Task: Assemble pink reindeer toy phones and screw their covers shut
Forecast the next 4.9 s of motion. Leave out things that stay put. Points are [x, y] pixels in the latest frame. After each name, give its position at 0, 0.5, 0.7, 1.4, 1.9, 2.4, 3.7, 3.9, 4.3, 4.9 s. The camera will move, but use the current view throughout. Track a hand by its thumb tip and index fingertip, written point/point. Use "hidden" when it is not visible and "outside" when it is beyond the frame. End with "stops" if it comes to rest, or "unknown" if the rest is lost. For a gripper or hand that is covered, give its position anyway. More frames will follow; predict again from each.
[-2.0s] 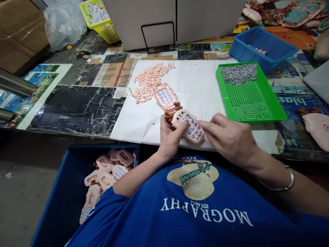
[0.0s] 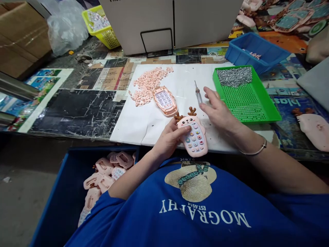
assembled pink reindeer toy phone: [193, 135] [187, 134] [187, 139] [193, 156] [202, 165] [162, 135] [179, 131] [181, 131] [182, 134] [186, 138]
grey electric screwdriver: [309, 79] [309, 79] outside outside outside [322, 40] [265, 62] [266, 63] [269, 62] [276, 55]
left hand: [192, 126]/[190, 117] [192, 128]/[183, 114] [193, 135]/[185, 119] [193, 122]/[207, 126] [204, 177]/[219, 134] [161, 127]/[172, 120] [186, 129]/[181, 120] [188, 129]/[183, 120] [189, 128]/[185, 120] [193, 127]/[190, 122]

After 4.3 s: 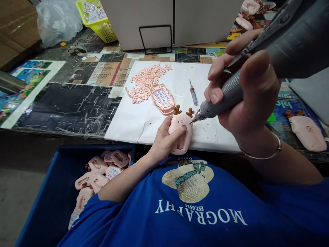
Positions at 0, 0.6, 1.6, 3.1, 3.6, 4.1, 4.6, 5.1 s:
assembled pink reindeer toy phone: [180, 133] [184, 136] [189, 134] [195, 131] [192, 115] [188, 131] [181, 133] [170, 136]
grey electric screwdriver: [275, 58] [281, 53] [289, 66] hidden [313, 85] [310, 84] stops
left hand: [188, 126]/[183, 119] [191, 125]/[188, 121] [197, 131]/[191, 121] [205, 128]/[203, 117] [189, 121]/[196, 109] [190, 140]/[186, 116] [184, 137]/[182, 124] [177, 137]/[173, 128]

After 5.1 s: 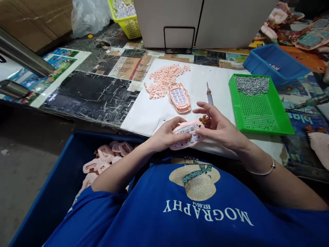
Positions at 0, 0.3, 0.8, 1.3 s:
assembled pink reindeer toy phone: [186, 134] [184, 128] [179, 135] [141, 150]
left hand: [194, 135]/[189, 127] [189, 132]/[184, 120] [181, 139]/[180, 123] [141, 148]/[148, 144]
right hand: [195, 134]/[195, 106] [191, 131]/[193, 108] [186, 136]/[184, 114] [164, 141]/[161, 124]

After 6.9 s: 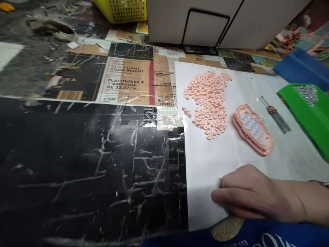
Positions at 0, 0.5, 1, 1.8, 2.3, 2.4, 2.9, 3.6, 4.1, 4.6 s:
pink antlered phone shell with circuit board: hidden hidden hidden outside outside outside outside [302, 168] [299, 163] outside
pink front cover with white keypad: [253, 128] [253, 128] [253, 128] [253, 128] [248, 123] [255, 126] outside hidden hidden hidden
pink front cover with white keypad: hidden hidden hidden hidden hidden hidden [268, 162] hidden hidden [245, 145]
right hand: [226, 201]/[214, 201] [234, 213]/[226, 212] [253, 222]/[226, 195] outside/[321, 152] outside outside outside [320, 197]/[272, 146] [296, 179]/[281, 144] outside

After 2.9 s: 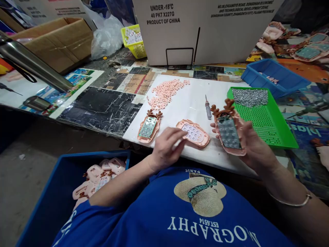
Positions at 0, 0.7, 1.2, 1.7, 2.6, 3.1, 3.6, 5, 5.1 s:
grey electric screwdriver: [319, 107] [319, 107] [319, 107] [319, 107] [319, 107] [319, 107] hidden outside outside
pink antlered phone shell with circuit board: [229, 132] [186, 130] [188, 129] [192, 138] [203, 138] [192, 132] [214, 166] [228, 148] [228, 148]
pink front cover with white keypad: [194, 139] hidden hidden [188, 128] stops
left hand: [184, 142]/[189, 135] [177, 140]/[172, 124] [173, 135]/[165, 120] [189, 144]/[196, 135] [195, 146]/[198, 132] [186, 134]/[185, 123] [222, 167]/[225, 163] [238, 137]/[230, 135] [238, 137]/[230, 135]
right hand: [242, 120]/[219, 114] [180, 141]/[181, 120] [180, 136]/[182, 117] [192, 149]/[191, 119] [203, 139]/[200, 130] [209, 139]/[202, 126] unknown

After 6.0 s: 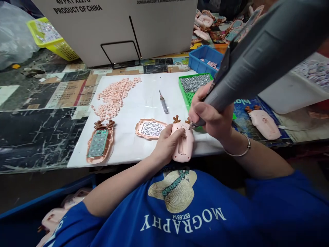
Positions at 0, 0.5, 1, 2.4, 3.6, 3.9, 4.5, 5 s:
grey electric screwdriver: [252, 65] [280, 44] [274, 52] [210, 73] [281, 48] [263, 69] [225, 98] [246, 72]
pink antlered phone shell with circuit board: [182, 142] [182, 142] [183, 143] [183, 145] [173, 128] stops
left hand: [187, 127]/[184, 127] [187, 128]/[183, 126] [187, 130]/[183, 128] [185, 135]/[183, 129] [176, 127]/[177, 116] [178, 127]/[176, 116] [179, 128]/[176, 120] [179, 128]/[177, 120]
right hand: [192, 107]/[197, 100] [236, 64]/[246, 60] [234, 69]/[243, 65] [171, 113]/[178, 105] [234, 69]/[246, 66] [241, 64]/[244, 63] [194, 120]/[198, 98] [195, 118]/[194, 103]

